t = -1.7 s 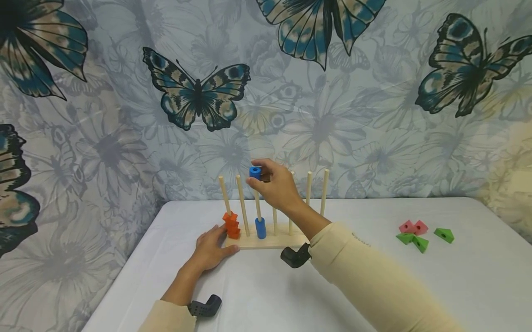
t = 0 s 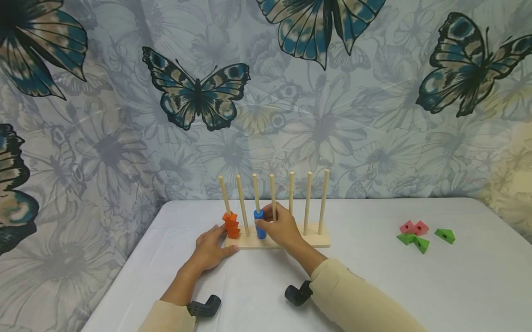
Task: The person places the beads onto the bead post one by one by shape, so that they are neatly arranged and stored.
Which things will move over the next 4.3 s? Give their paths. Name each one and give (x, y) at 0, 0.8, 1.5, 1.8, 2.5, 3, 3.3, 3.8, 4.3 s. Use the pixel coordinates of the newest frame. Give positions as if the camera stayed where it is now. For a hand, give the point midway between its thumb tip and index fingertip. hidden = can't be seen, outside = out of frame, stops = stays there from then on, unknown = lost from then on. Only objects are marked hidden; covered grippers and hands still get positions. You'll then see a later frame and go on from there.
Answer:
right hand: (265, 217) (289, 214) (345, 216) (374, 216) (435, 215) (442, 227) (441, 235) (432, 240) (434, 237)

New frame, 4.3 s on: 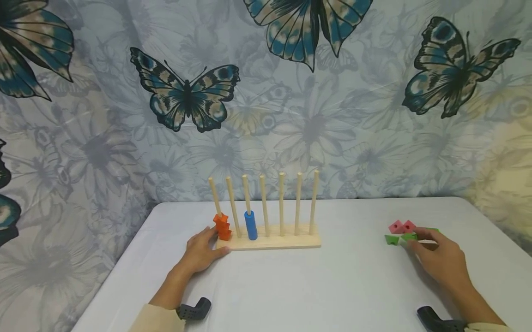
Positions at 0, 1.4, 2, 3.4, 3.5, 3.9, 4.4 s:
green triangular bead: (410, 237) (335, 170) (294, 159) (281, 188) (280, 191) (281, 204) (281, 220)
right hand: (421, 235) (343, 172) (303, 158) (289, 182) (289, 185) (289, 199) (289, 216)

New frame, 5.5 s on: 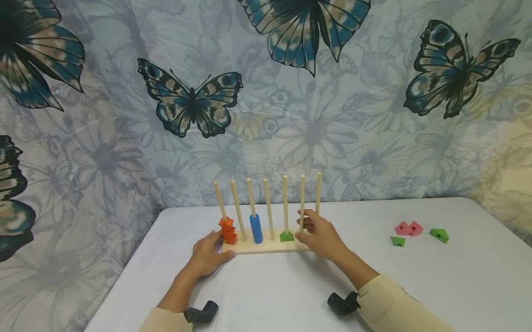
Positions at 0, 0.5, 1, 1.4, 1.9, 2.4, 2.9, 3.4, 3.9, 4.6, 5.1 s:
green triangular bead: (398, 242) (398, 242) (398, 242) (398, 242) (396, 239) (399, 243) (383, 245) (380, 216) (355, 170) (292, 164) (283, 173)
right hand: (304, 223) (336, 214) (380, 215) (398, 222) (401, 235) (407, 236) (390, 248) (387, 219) (361, 174) (298, 165) (289, 174)

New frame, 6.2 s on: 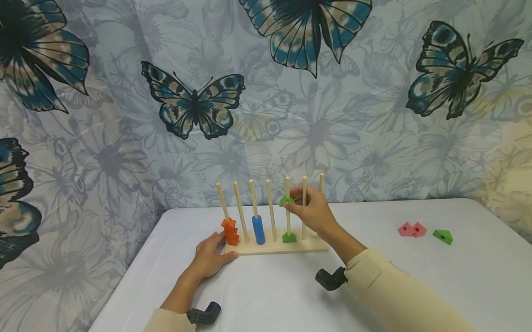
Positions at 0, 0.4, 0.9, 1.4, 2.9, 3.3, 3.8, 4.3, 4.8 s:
green triangular bead: (287, 201) (288, 215) (289, 228) stops
right hand: (295, 200) (295, 213) (298, 225) (302, 226) (438, 189) (469, 197) (465, 217) (458, 227) (447, 232)

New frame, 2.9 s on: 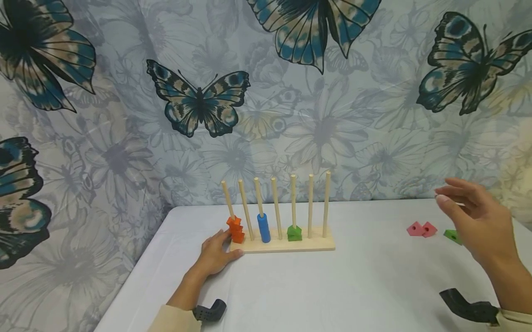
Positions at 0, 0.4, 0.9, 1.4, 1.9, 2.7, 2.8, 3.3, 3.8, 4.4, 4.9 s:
green triangular bead: (452, 236) (452, 236) (452, 236) (451, 236) (447, 237) (456, 203) (453, 198) (421, 173) (362, 162) (305, 163) (291, 173)
right hand: (450, 189) (483, 197) (479, 217) (470, 227) (459, 232) (462, 199) (459, 194) (426, 172) (366, 161) (310, 161) (297, 171)

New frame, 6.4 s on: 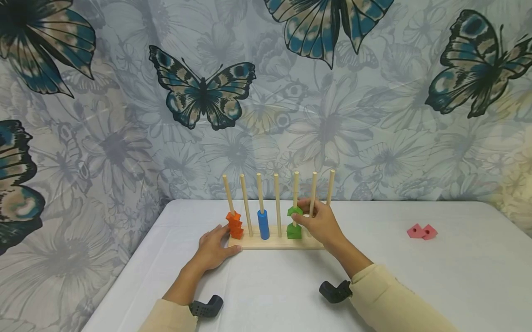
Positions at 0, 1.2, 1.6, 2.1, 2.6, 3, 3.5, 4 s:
pink diamond-shaped bead: (416, 231) (416, 231) (416, 231) (416, 231) (416, 231) (415, 231) (425, 214) (410, 195)
right hand: (302, 211) (326, 218) (374, 205) (436, 201) (429, 220) (425, 231) (431, 218) (414, 197)

